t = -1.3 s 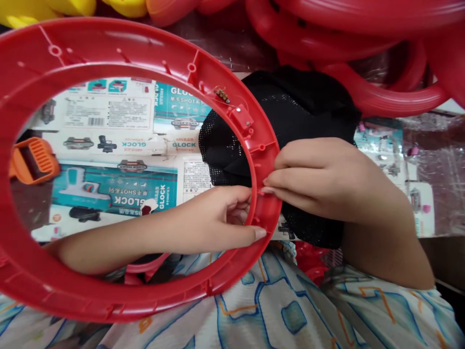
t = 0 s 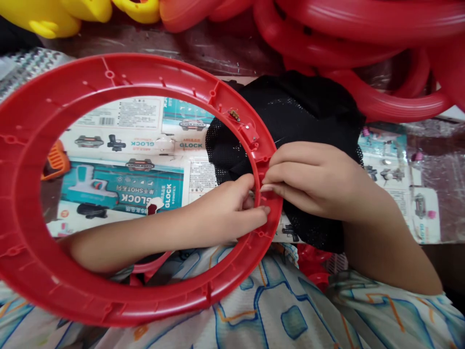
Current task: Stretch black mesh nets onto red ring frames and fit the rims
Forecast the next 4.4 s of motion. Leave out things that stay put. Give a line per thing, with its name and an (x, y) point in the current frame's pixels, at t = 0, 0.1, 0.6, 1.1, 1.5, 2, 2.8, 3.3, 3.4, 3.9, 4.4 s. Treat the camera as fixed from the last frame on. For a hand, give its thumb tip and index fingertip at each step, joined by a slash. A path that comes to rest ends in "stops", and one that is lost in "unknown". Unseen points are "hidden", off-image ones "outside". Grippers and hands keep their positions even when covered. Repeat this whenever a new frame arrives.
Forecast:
red plastic ring frame: (137, 189) (136, 189) (132, 189) (131, 185) (135, 193) (139, 192) (119, 190) (120, 183) (123, 184) (127, 182) (132, 187)
left hand: (268, 209)/(265, 198) (271, 206)/(267, 198) (266, 202)/(262, 207) (269, 210)/(273, 201) (262, 204)/(263, 196) (272, 214)/(268, 207) (259, 185)/(258, 164) (266, 213)/(261, 196) (267, 216)/(264, 198) (268, 224)/(269, 201) (286, 214)/(274, 199)
right hand: (266, 178)/(267, 183) (265, 181)/(267, 183) (262, 185)/(270, 187) (263, 186)/(266, 191) (274, 168)/(265, 177) (267, 162)/(262, 171) (257, 158)/(263, 162) (260, 174)/(265, 171) (262, 174)/(265, 174) (267, 167)/(267, 177) (259, 161)/(263, 168)

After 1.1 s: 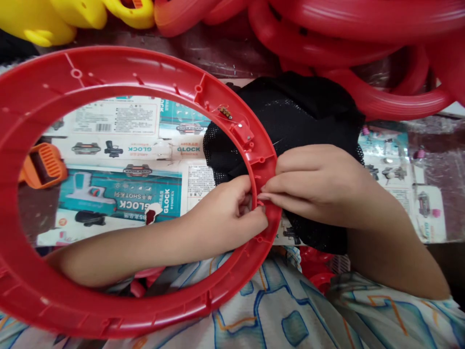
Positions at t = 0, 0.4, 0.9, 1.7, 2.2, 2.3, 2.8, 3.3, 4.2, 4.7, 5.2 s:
red plastic ring frame: (127, 192) (131, 200) (135, 199) (114, 198) (115, 191) (119, 192) (123, 190) (128, 194) (118, 206) (114, 205) (122, 205)
left hand: (269, 213)/(273, 204) (262, 207)/(263, 198) (272, 217)/(268, 210) (258, 188)/(257, 167) (266, 217)/(261, 199) (268, 220)/(264, 201) (269, 227)/(269, 204) (287, 218)/(274, 202) (261, 196)/(261, 176) (257, 198)/(259, 180) (265, 211)/(263, 195)
right hand: (262, 190)/(266, 194) (272, 171)/(264, 180) (266, 165)/(261, 174) (256, 161)/(262, 165) (259, 177)/(264, 174) (260, 177)/(264, 177) (265, 170)/(265, 180) (257, 164)/(261, 171) (260, 172)/(257, 176) (265, 185)/(262, 178) (261, 185)/(257, 188)

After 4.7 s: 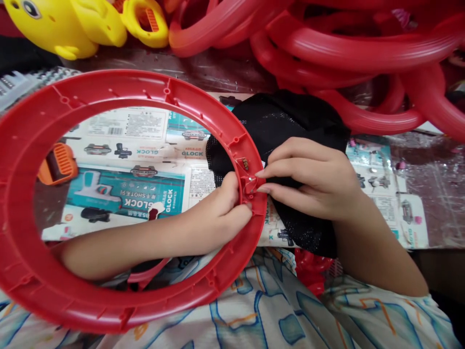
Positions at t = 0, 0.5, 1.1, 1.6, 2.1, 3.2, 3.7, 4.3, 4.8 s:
red plastic ring frame: (127, 200) (133, 200) (142, 190) (136, 196) (128, 191) (125, 189) (124, 186) (129, 189) (125, 184)
left hand: (253, 200)/(255, 183) (260, 211)/(258, 197) (282, 209)/(269, 203) (269, 195)/(264, 200) (267, 191)/(265, 191) (267, 190)/(267, 193) (269, 193)/(266, 196) (268, 201)/(263, 203) (265, 192)/(266, 195)
right hand: (260, 186)/(257, 180) (256, 187)/(253, 190) (265, 188)/(266, 194) (259, 181)/(259, 187) (255, 183)/(248, 184) (265, 196)/(255, 181) (261, 185)/(247, 169) (261, 182)/(256, 186) (264, 178)/(252, 175)

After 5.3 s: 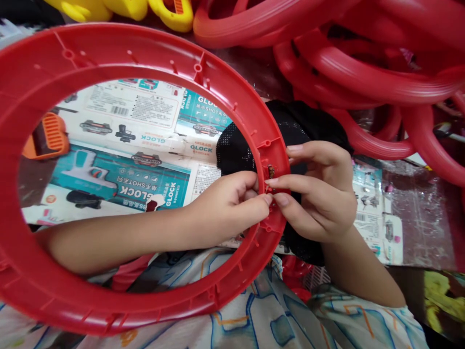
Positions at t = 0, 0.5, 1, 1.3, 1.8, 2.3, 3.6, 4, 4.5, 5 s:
red plastic ring frame: (132, 179) (133, 177) (131, 166) (127, 189) (227, 191) (229, 187) (235, 200) (240, 202) (240, 205) (221, 210)
left hand: (276, 199)/(272, 202) (281, 199)/(277, 203) (278, 146)/(264, 154) (275, 130)/(261, 138) outside/(191, 14) (262, 109)/(259, 113) (292, 131)/(273, 151) (294, 128)/(276, 150) (295, 132)/(279, 148) (283, 123)/(272, 137)
right hand: (279, 191)/(267, 185) (281, 191)/(278, 184) (247, 221)/(281, 169) (246, 198)/(303, 128) (294, 171)/(295, 138) (300, 181)/(286, 140) (310, 184)/(291, 158) (312, 187)/(293, 156) (311, 187)/(287, 156) (306, 188)/(291, 162)

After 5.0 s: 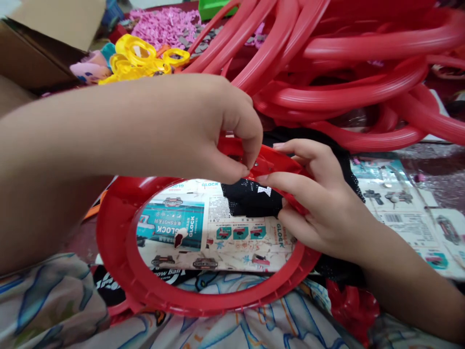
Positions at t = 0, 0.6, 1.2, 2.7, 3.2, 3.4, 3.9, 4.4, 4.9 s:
red plastic ring frame: (211, 228) (206, 235) (222, 205) (262, 201) stops
black mesh net with Throw Ball logo: hidden hidden hidden (306, 283) (228, 298) (223, 319) hidden (246, 294) (243, 243)
left hand: (239, 158)/(238, 168) (256, 154)/(245, 173) (154, 167)/(184, 166) (205, 343)/(230, 243) (254, 327)/(248, 285) outside/(249, 309) unknown
right hand: (287, 198)/(256, 181) (291, 197)/(260, 185) (290, 178)/(279, 142) (331, 237)/(320, 217) outside/(247, 248) (234, 308)/(243, 272) outside/(346, 264) (321, 265)/(305, 258) (255, 233)/(248, 190)

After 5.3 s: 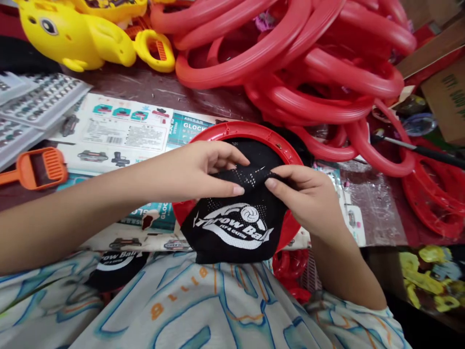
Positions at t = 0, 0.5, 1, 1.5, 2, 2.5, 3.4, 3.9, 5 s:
red plastic ring frame: (238, 186) (241, 197) (237, 197) (237, 198) (234, 198) stops
black mesh net with Throw Ball logo: (234, 215) (242, 181) (238, 178) stops
left hand: (245, 190)/(253, 171) (239, 132)/(233, 136) (235, 128)/(231, 135) (234, 129)/(232, 134) (233, 127)/(238, 127) (236, 132)/(249, 134) (240, 139)/(248, 135) (252, 115)/(243, 128) (253, 130)/(250, 133)
right hand: (261, 178)/(262, 179) (244, 131)/(242, 133) (247, 132)/(240, 135) (249, 133)/(241, 133) (255, 129)/(253, 127) (260, 131)/(253, 132) (262, 131)/(258, 127) (259, 131)/(253, 122) (265, 130)/(256, 122)

